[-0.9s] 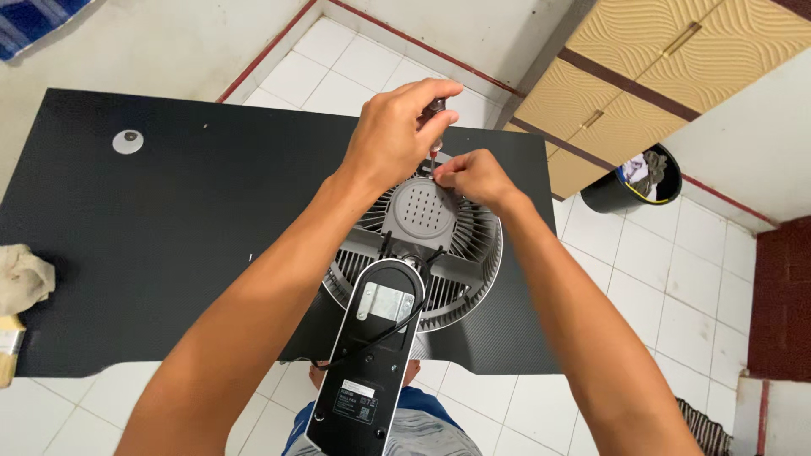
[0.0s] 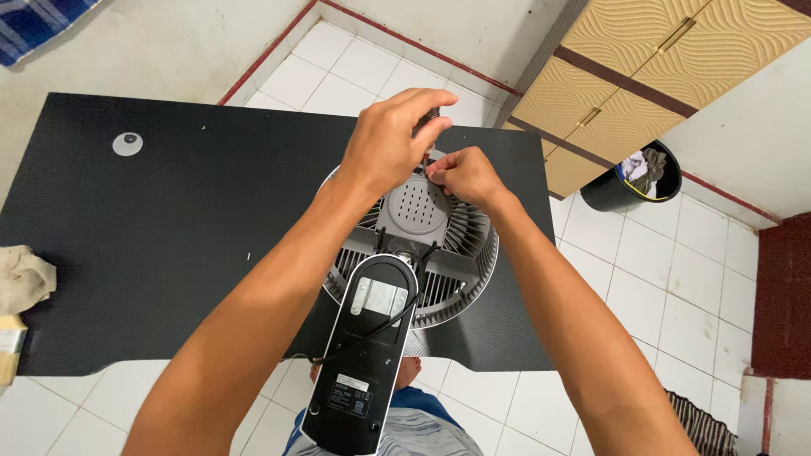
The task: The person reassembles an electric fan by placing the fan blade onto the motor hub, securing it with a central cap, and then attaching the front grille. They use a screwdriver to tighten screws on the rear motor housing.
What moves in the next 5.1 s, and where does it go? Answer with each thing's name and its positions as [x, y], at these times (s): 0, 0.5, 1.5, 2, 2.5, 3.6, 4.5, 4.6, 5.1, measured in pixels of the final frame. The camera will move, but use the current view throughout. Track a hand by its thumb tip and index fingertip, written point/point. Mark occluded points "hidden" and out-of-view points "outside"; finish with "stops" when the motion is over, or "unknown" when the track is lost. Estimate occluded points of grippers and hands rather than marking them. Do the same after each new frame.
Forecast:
screwdriver with clear handle and red collar: [431, 130] [446, 128] [430, 127] [422, 126] [380, 128] [207, 320] [103, 234] [79, 215] [165, 187]
small metal screw: hidden hidden hidden hidden hidden [309, 238] [305, 215] [305, 211] [301, 188]
left hand: [447, 122]/[450, 97] [438, 119]/[454, 84] [472, 122]/[476, 100] [437, 86]/[437, 70] [383, 82]/[385, 61] [260, 244]/[259, 244] [13, 146]/[45, 164] outside [7, 72]/[111, 131]
right hand: [430, 174]/[431, 176] [431, 173]/[434, 178] [426, 181]/[431, 167] [437, 185]/[440, 181] [441, 174]/[442, 169] [317, 238]/[311, 228] [234, 200]/[236, 212] [255, 191]/[247, 201] [310, 178]/[294, 181]

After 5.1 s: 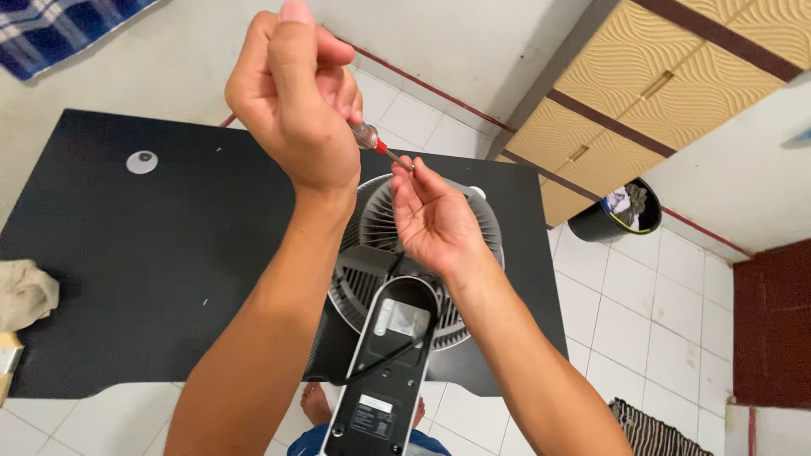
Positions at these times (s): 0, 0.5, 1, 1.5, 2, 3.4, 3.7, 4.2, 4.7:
screwdriver with clear handle and red collar: [365, 134] [381, 131] [403, 137] [413, 137] [414, 129] [464, 150] [467, 151] [464, 146] hidden
small metal screw: [411, 168] [423, 159] [435, 159] [439, 158] [436, 164] [425, 182] hidden hidden hidden
left hand: [287, 11]/[332, 78] [303, 22]/[341, 81] [341, 33]/[371, 89] [361, 60]/[391, 98] [394, 92]/[422, 90] [465, 146]/[480, 121] [467, 143]/[482, 117] [472, 147]/[487, 124] [480, 166]/[465, 141]
right hand: [421, 159]/[405, 161] [432, 157]/[420, 154] [443, 160]/[431, 155] [447, 159]/[437, 155] [444, 163]/[432, 157] [428, 187]/[419, 175] [411, 209]/[402, 186] [490, 188]/[468, 177] [434, 191]/[426, 172]

